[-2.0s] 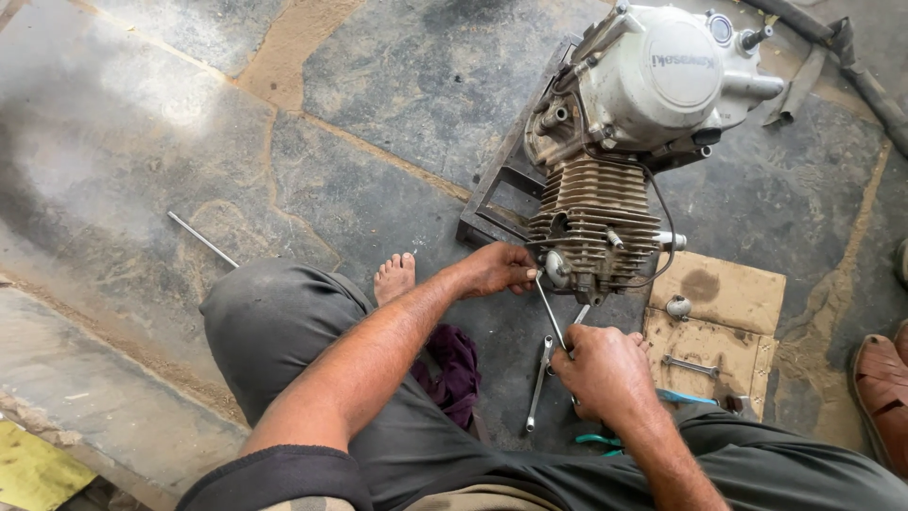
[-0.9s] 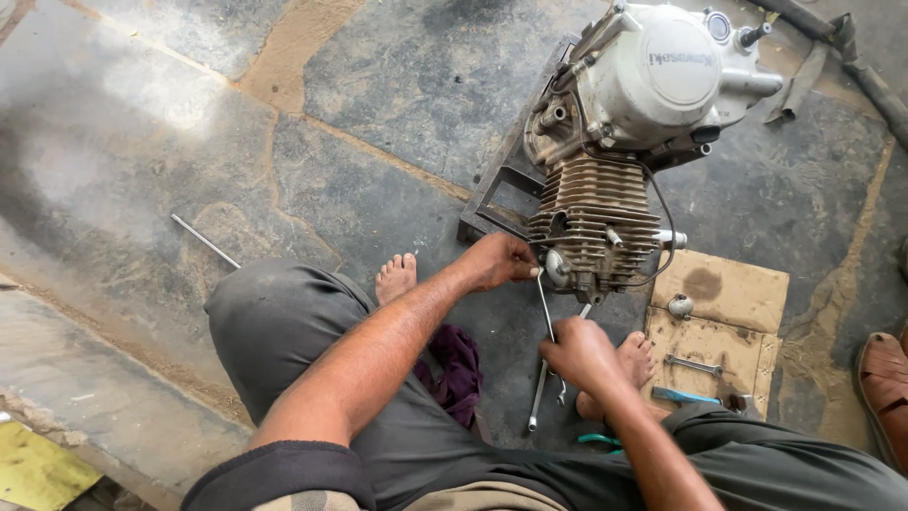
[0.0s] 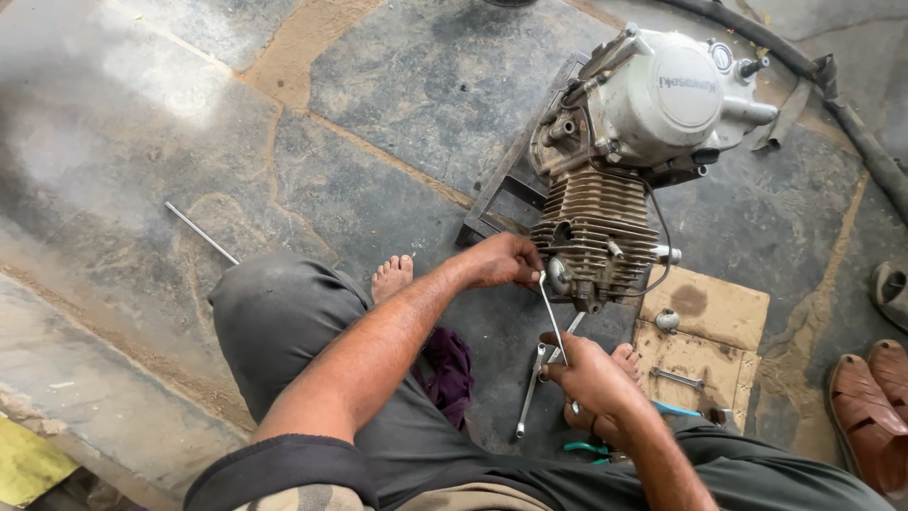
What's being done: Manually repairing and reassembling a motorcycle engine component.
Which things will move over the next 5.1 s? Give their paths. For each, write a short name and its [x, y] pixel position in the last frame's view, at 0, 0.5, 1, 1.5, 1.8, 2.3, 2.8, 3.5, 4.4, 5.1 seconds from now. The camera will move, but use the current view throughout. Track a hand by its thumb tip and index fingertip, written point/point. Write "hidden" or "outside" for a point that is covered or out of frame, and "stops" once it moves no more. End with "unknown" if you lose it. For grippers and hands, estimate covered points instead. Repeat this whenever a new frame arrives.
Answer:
silver ring spanner: [559, 339] [563, 331] [585, 270] [572, 262] [567, 260] [546, 339] [527, 333] [569, 271] [523, 337] [582, 268]
right hand: [545, 371]/[545, 342] [566, 355]/[564, 315] [614, 250]/[607, 262] [584, 238]/[587, 246] [577, 240]/[586, 239] [562, 402]/[562, 390] [530, 385]/[540, 386] [599, 250]/[607, 227] [504, 379]/[516, 376] [619, 250]/[613, 237]

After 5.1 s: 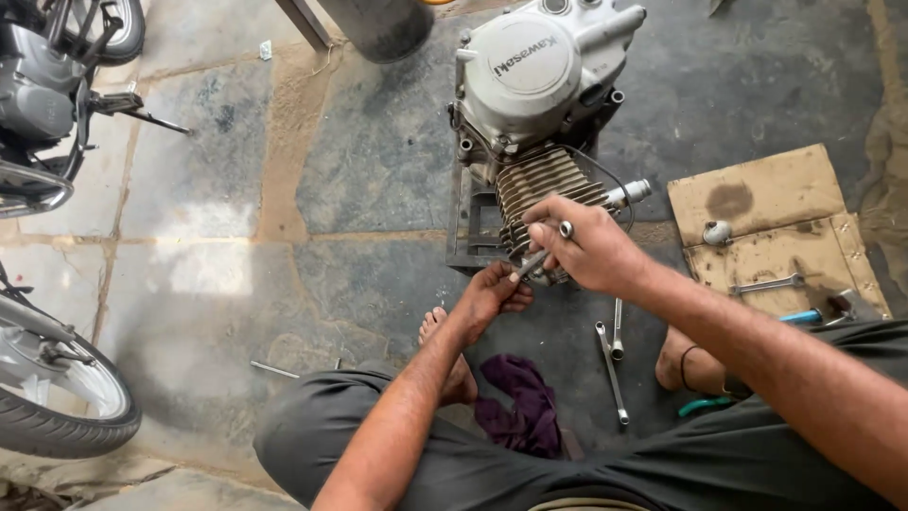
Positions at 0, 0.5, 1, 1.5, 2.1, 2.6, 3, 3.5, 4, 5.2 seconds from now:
silver ring spanner: [538, 258] [531, 245] [523, 265] [515, 284] [549, 331] [534, 260] [506, 244] [500, 242] [544, 280] [533, 259]
right hand: [533, 239]/[527, 227] [521, 219]/[517, 190] [507, 263]/[488, 222] [508, 302]/[515, 287] [591, 394]/[595, 381] [527, 252]/[507, 228] [497, 245]/[478, 213] [474, 247]/[475, 233] [519, 297]/[524, 292] [504, 250]/[506, 246]

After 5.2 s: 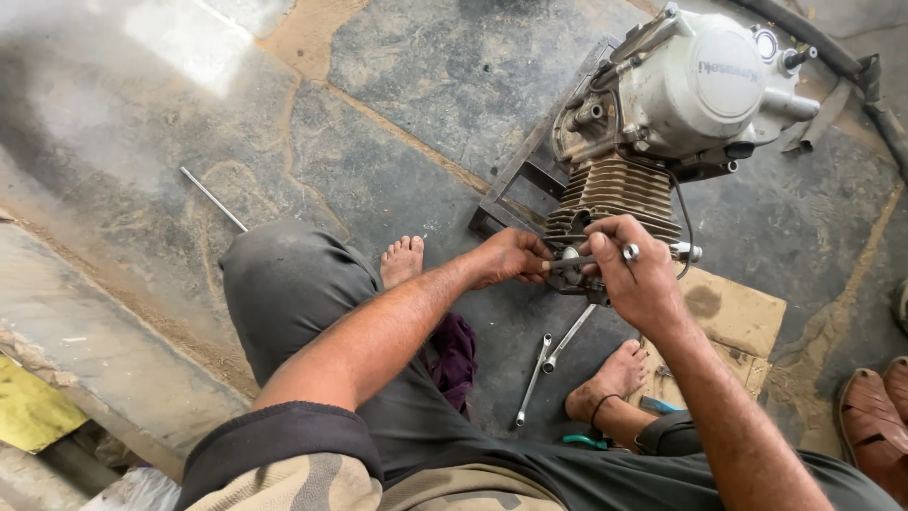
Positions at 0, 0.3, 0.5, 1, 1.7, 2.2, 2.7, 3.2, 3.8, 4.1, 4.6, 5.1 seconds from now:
silver ring spanner: [586, 260] [577, 252] [568, 254] [546, 319] [592, 274] [582, 258] [549, 328] [535, 325] [590, 259] [574, 257] [543, 332] [531, 335]
left hand: [549, 266]/[550, 261] [551, 265]/[550, 262] [548, 262]/[548, 262] [547, 271]/[549, 263] [543, 271]/[549, 263] [548, 266]/[545, 265] [551, 270]/[531, 256] [540, 269]/[545, 267] stops
right hand: [596, 237]/[591, 234] [574, 214]/[579, 209] [543, 240]/[551, 251] [542, 359]/[544, 356] [584, 263]/[580, 260] [578, 235]/[577, 244] [540, 342]/[544, 339] [530, 352]/[537, 345] [576, 246]/[578, 247] [556, 246]/[565, 254] [532, 342]/[540, 342] [517, 360]/[530, 353]

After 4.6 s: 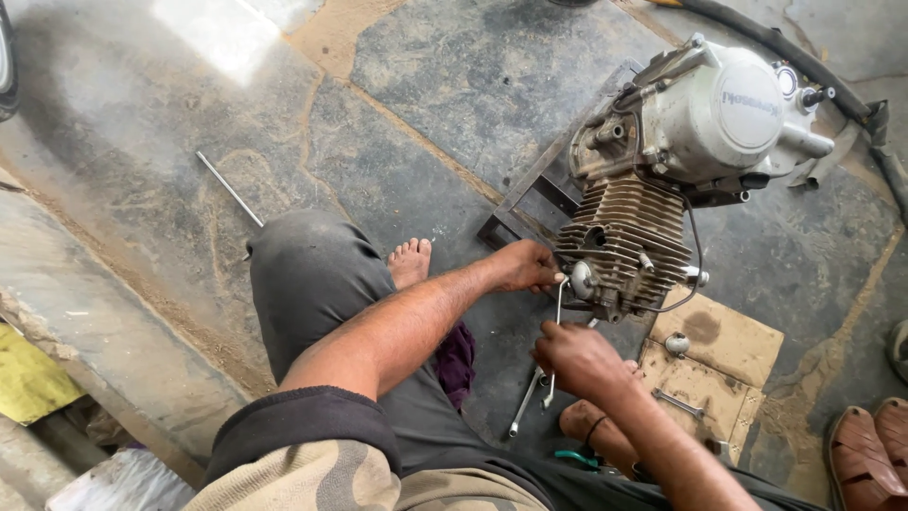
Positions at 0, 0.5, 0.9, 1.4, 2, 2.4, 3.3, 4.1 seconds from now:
silver ring spanner: [555, 341] [543, 343] [603, 276] [588, 279] [594, 292] [586, 321] [542, 337] [570, 318]
right hand: [543, 350]/[551, 351] [527, 366]/[541, 361] [595, 263]/[594, 264] [575, 276]/[581, 275] [581, 279]/[584, 290] [560, 333]/[577, 343] [533, 373]/[539, 365] [560, 346]/[559, 330]

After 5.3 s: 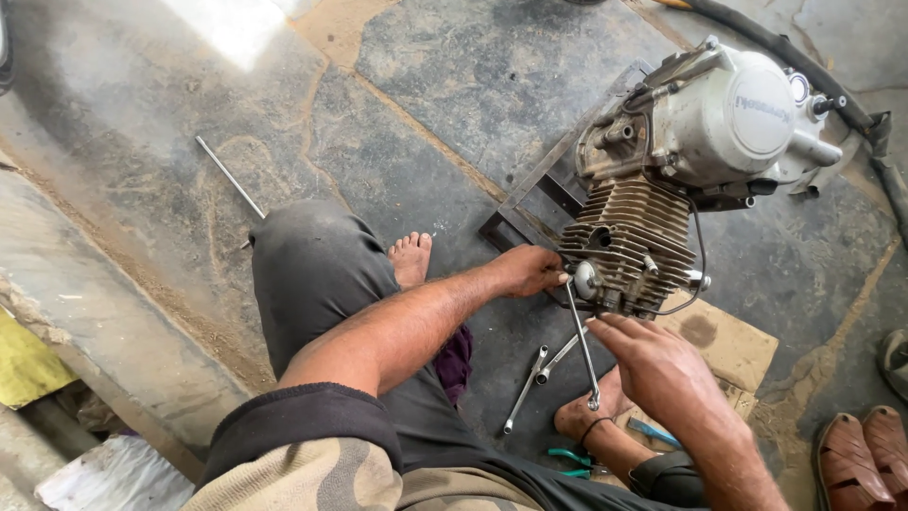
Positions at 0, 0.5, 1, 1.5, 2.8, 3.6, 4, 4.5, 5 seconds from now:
silver ring spanner: [582, 338] [581, 344] [578, 338] [565, 338] [557, 335] [548, 337] [628, 327] [630, 287] [627, 265]
left hand: [568, 279]/[554, 281] [568, 282]/[553, 279] [568, 281]/[554, 277] [568, 281]/[552, 276] [569, 283]/[551, 270] [558, 285]/[555, 285] [583, 278]/[586, 280] [585, 286]/[580, 277] [585, 281]/[569, 270]
right hand: [618, 358]/[587, 323] [571, 368]/[597, 376] [534, 371]/[563, 334] [525, 367]/[543, 356] [520, 350]/[529, 343] [536, 355]/[529, 338] [654, 341]/[612, 328] [641, 290]/[641, 276] [632, 260]/[631, 249]

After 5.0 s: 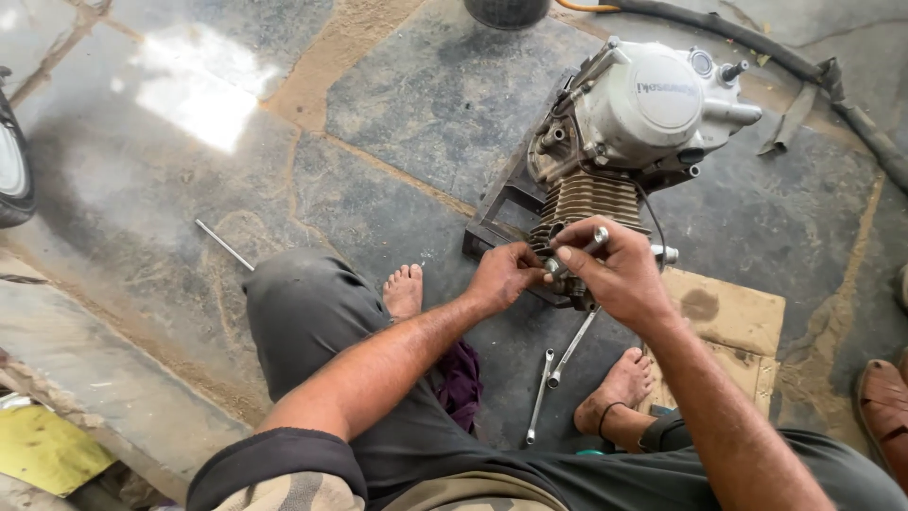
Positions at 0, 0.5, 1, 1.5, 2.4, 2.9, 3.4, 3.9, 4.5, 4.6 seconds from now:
silver ring spanner: [575, 254] [582, 281] [561, 280] [561, 289] [573, 313] [571, 308] [581, 308] [594, 307] [612, 315] [617, 320]
left hand: [548, 278]/[534, 271] [547, 280]/[537, 270] [544, 284]/[536, 276] [549, 289]/[538, 282] [556, 291]/[557, 287] [556, 312]/[550, 291] [567, 299]/[562, 285] [632, 324]/[618, 305] [656, 335]/[650, 313] [660, 337]/[658, 314]
right hand: [565, 250]/[562, 240] [573, 279]/[574, 286] [582, 261]/[579, 266] [575, 290]/[586, 299] [564, 323]/[567, 312] [563, 332]/[567, 298] [590, 342]/[599, 294] outside [857, 309]/[865, 301] [825, 309]/[834, 304]

